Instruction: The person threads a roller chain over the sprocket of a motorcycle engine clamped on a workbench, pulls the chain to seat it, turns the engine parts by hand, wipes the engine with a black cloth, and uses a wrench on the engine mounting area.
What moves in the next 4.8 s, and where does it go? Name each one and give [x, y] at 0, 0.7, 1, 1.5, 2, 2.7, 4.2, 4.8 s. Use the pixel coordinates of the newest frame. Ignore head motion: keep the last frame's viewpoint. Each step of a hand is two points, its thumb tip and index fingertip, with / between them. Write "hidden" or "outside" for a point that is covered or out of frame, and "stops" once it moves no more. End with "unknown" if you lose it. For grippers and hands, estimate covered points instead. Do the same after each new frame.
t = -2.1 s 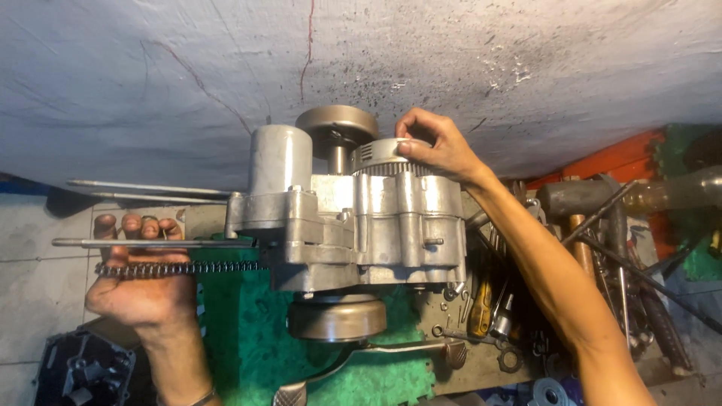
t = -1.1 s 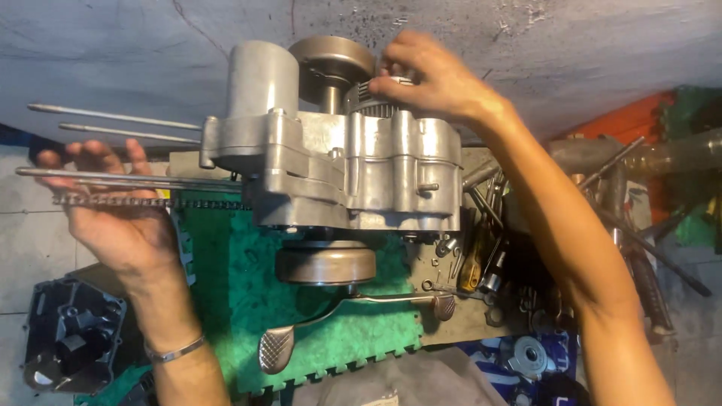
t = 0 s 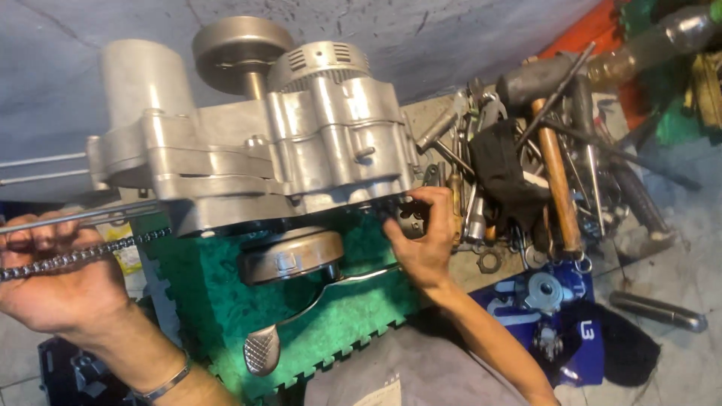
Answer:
roller chain: [85, 254] [83, 263] [94, 258] [175, 256] [175, 256] hidden hidden hidden
left hand: [7, 251]/[25, 258] [6, 253]/outside [31, 245]/outside [132, 291]/[87, 272] [302, 329]/[282, 320] [293, 319]/[284, 310] [324, 327]/[295, 298] [213, 241]/[203, 219]
right hand: [391, 218]/[412, 196] [386, 240]/[413, 204] [373, 241]/[386, 219] [396, 242]/[401, 225] [399, 264]/[394, 268] [446, 262]/[423, 281] [363, 37]/[342, 48] [352, 53]/[336, 73]

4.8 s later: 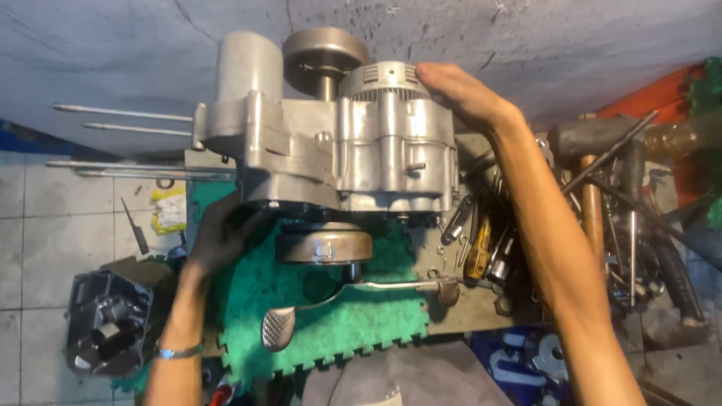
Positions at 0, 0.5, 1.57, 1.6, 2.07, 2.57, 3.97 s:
slotted silver clutch drum: [385, 81] [387, 91] [378, 95] [377, 96] [376, 99] [384, 93] [384, 80]
left hand: [256, 224]/[252, 204] [120, 218]/[116, 199] [57, 183]/[60, 146] [57, 186]/[61, 148] [55, 188]/[60, 155] [56, 183]/[84, 133] [59, 190]/[87, 145]
right hand: [418, 83]/[398, 97] [421, 79]/[398, 95] [395, 78]/[379, 85] [391, 78]/[377, 86] [379, 103]/[419, 106] [421, 237]/[442, 226] [421, 106]/[414, 115]

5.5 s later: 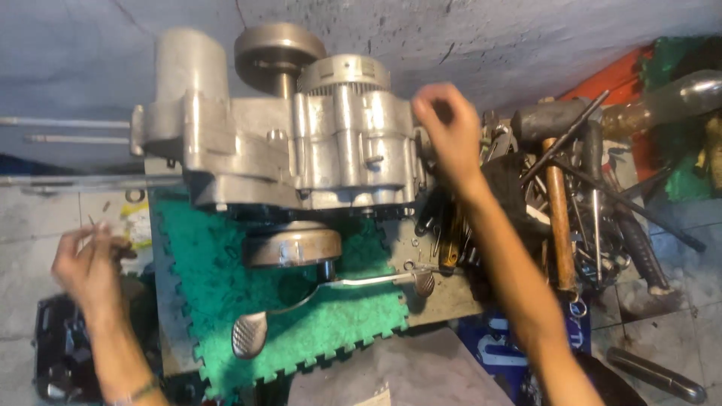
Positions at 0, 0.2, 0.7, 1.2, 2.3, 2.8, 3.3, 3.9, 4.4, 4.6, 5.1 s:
left hand: [118, 237]/[111, 234] [161, 299]/[170, 303] [409, 270]/[389, 235] [383, 225]/[412, 217] [380, 221]/[404, 213] [390, 222]/[392, 213] [367, 220]/[399, 211] [337, 334]/[337, 326] [210, 223]/[199, 203] [216, 223]/[192, 205] [292, 289]/[238, 252]
right hand: [408, 117]/[408, 113] [437, 215]/[436, 214] [417, 230]/[419, 216] [381, 83]/[371, 74] [379, 71]/[367, 66] [382, 74]/[370, 71] [380, 74]/[374, 70] [431, 184]/[433, 178] [411, 219]/[419, 205] stops

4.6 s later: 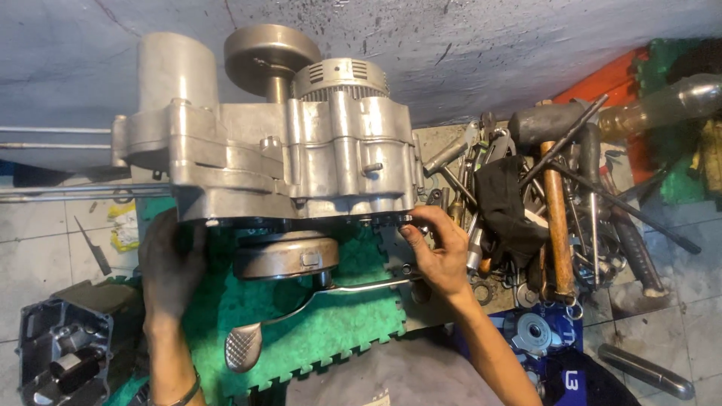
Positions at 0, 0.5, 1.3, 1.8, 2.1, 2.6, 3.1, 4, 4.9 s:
roller chain: hidden hidden hidden hidden hidden hidden [76, 229] [79, 233] [59, 237]
left hand: [205, 233]/[180, 215] [284, 303]/[227, 266] [292, 295]/[235, 245] [286, 302]/[234, 248] [279, 307]/[219, 255] [211, 257]/[209, 234] [7, 196]/outside outside/[16, 154] outside/[33, 166]
right hand: [405, 227]/[413, 213] [406, 228]/[416, 213] [405, 220]/[412, 210] [407, 227]/[417, 211] [408, 228]/[415, 211] [433, 188]/[429, 195] [439, 179]/[434, 188] [367, 80]/[360, 85] [330, 90]/[369, 57]

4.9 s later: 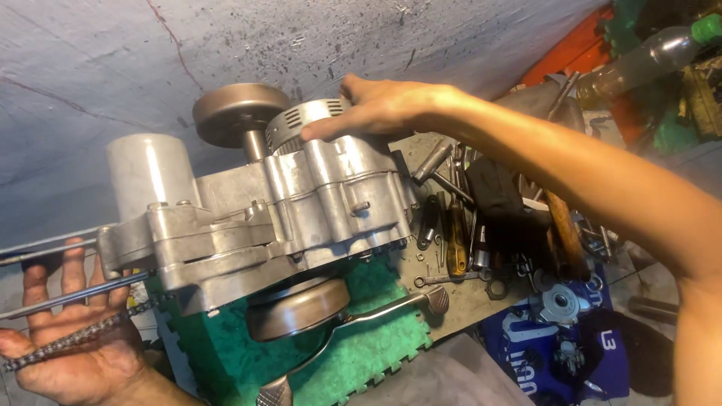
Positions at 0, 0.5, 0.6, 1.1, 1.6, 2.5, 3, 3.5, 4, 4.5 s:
roller chain: [77, 336] [86, 324] [91, 325] [98, 320] [93, 329] [102, 315] [99, 319] [103, 324] [103, 324] [100, 334]
left hand: [2, 336]/[39, 270] outside/[43, 283] [7, 331]/[51, 280] [12, 321]/[57, 282] [5, 332]/[63, 290] [3, 319]/[43, 270] [4, 315]/[45, 279] [20, 329]/[68, 321] [31, 321]/[68, 326] [16, 351]/[45, 309]
right hand: [312, 139]/[344, 91] [408, 155]/[414, 153] [426, 217]/[427, 223] [409, 242]/[373, 243] [415, 245]/[398, 243] [417, 256]/[401, 247] [409, 311]/[422, 306] [421, 316]/[430, 310] [415, 317]/[435, 310] [414, 278]/[424, 272]

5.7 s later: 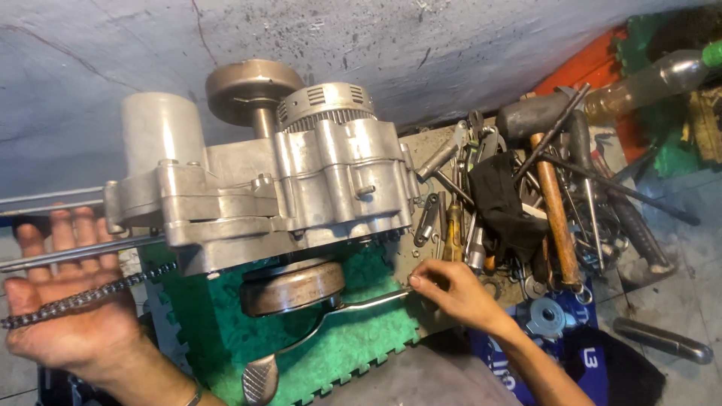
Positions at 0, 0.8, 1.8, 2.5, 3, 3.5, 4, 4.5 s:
roller chain: [90, 297] [91, 289] [92, 283] [89, 283] [94, 275] [93, 279] [90, 278] [87, 276]
left hand: [17, 286]/[23, 229] [32, 286]/[31, 238] [13, 271]/[42, 264] [12, 271]/[42, 261] [4, 267]/[51, 272] [7, 260]/[38, 262] [22, 267]/[48, 259] [18, 275]/[55, 264]
right hand: [411, 281]/[410, 270] [411, 225]/[398, 229] [414, 300]/[425, 291] [412, 286]/[427, 280] [401, 233]/[402, 224] [404, 224]/[381, 224] [401, 232]/[388, 219] [405, 299]/[411, 294]

